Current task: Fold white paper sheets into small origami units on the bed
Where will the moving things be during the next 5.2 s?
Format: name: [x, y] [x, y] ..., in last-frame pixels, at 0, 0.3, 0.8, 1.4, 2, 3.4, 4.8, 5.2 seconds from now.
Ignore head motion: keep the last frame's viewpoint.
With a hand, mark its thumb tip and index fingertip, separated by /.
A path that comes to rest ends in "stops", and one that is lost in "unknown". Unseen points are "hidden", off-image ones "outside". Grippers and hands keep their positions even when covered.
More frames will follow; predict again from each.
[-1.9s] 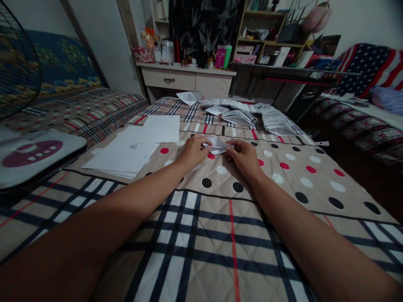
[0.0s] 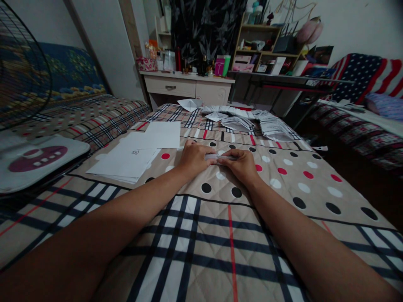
small white folded paper boat: [216, 158] [216, 159] [214, 154] [213, 142] [210, 143] [214, 150] [236, 133] [236, 128]
left hand: [216, 161]/[217, 155] [214, 155]/[214, 156] [209, 142]/[197, 151] [218, 145]/[210, 151] [208, 140]/[205, 150] [203, 150]/[208, 144] [208, 139]/[211, 148] [209, 142]/[212, 151]
right hand: [218, 159]/[220, 158] [219, 157]/[220, 158] [226, 151]/[226, 156] [226, 146]/[229, 159] [222, 151]/[225, 162] [226, 150]/[224, 152] [242, 130]/[243, 130] [243, 125]/[244, 127]

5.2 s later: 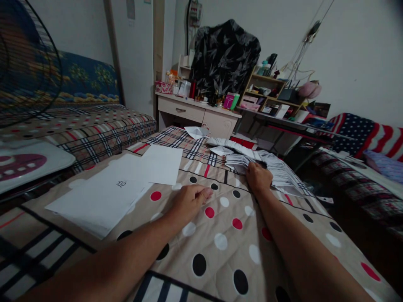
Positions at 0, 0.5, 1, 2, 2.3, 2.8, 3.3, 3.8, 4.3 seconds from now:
white paper sheet with faint print: [161, 164] [161, 164] [161, 164] [196, 170] [210, 185] [210, 208] [221, 216] [220, 191] [221, 191]
left hand: [211, 188]/[213, 199] [212, 196]/[216, 196] [207, 197]/[212, 192] [189, 156]/[190, 157] [199, 178]/[196, 172] [191, 165]/[208, 172] [205, 200]/[205, 194] [204, 197]/[202, 190] [204, 196]/[195, 200]
right hand: [250, 168]/[249, 169] [250, 172]/[254, 169] [230, 190]/[234, 184] [223, 198]/[226, 186] [240, 192]/[237, 182] [236, 198]/[237, 190] [239, 196]/[236, 191] [228, 205]/[225, 203] [230, 199]/[230, 205]

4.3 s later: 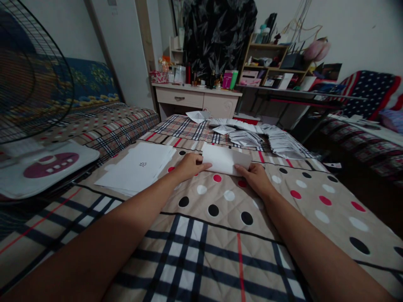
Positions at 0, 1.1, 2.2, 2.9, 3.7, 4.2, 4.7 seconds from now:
left hand: [212, 166]/[205, 170] [214, 163]/[207, 165] [211, 155]/[206, 155] [212, 155]/[204, 158] [210, 152]/[204, 153] stops
right hand: [234, 165]/[235, 171] [239, 160]/[240, 158] [239, 161]/[244, 167] [240, 159]/[245, 164] [240, 160]/[247, 166] stops

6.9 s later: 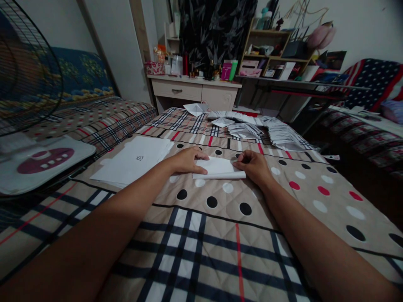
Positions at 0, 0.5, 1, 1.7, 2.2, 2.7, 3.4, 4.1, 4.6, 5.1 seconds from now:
white paper sheet with faint print: [220, 169] [223, 170] [223, 170] [219, 171] [228, 152] [227, 147] [220, 137] [215, 143] [220, 159] [223, 149]
left hand: [205, 174]/[209, 161] [221, 180]/[210, 161] unknown

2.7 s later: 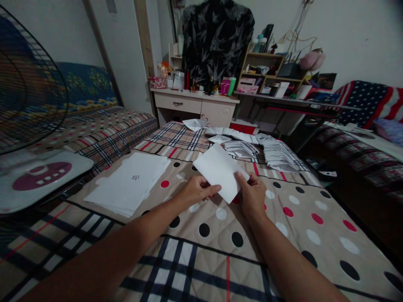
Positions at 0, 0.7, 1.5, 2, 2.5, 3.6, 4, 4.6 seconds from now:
white paper sheet with faint print: [220, 171] [214, 161] [209, 167] [213, 183] [217, 172] [210, 177] [212, 174] [208, 177]
left hand: [224, 188]/[215, 192] [216, 175]/[210, 182] [185, 155]/[184, 171] [197, 161]/[192, 174] [196, 170]/[197, 158] [202, 180]/[197, 183] [201, 174]/[200, 177] [199, 168]/[199, 170]
right hand: [236, 171]/[238, 174] [219, 179]/[221, 189] [205, 197]/[212, 211] [220, 188]/[220, 171] [233, 184]/[224, 172] [217, 178]/[222, 176] [216, 176]/[222, 179] [218, 174]/[219, 179]

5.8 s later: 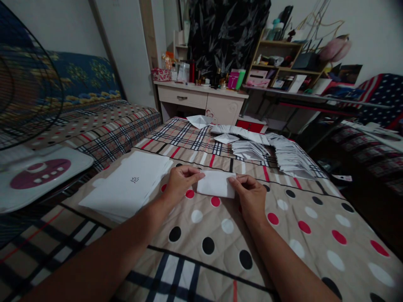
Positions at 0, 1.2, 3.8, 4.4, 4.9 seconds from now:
white paper sheet with faint print: [216, 183] [216, 185] [209, 183] [216, 161] [217, 171]
left hand: [205, 174]/[200, 173] [205, 173]/[197, 172] [202, 177]/[205, 174] [201, 168]/[196, 165] [214, 189]/[210, 186]
right hand: [230, 178]/[235, 183] [229, 177]/[236, 182] [188, 177]/[191, 158] [211, 182]/[213, 176] [225, 179]/[224, 182]

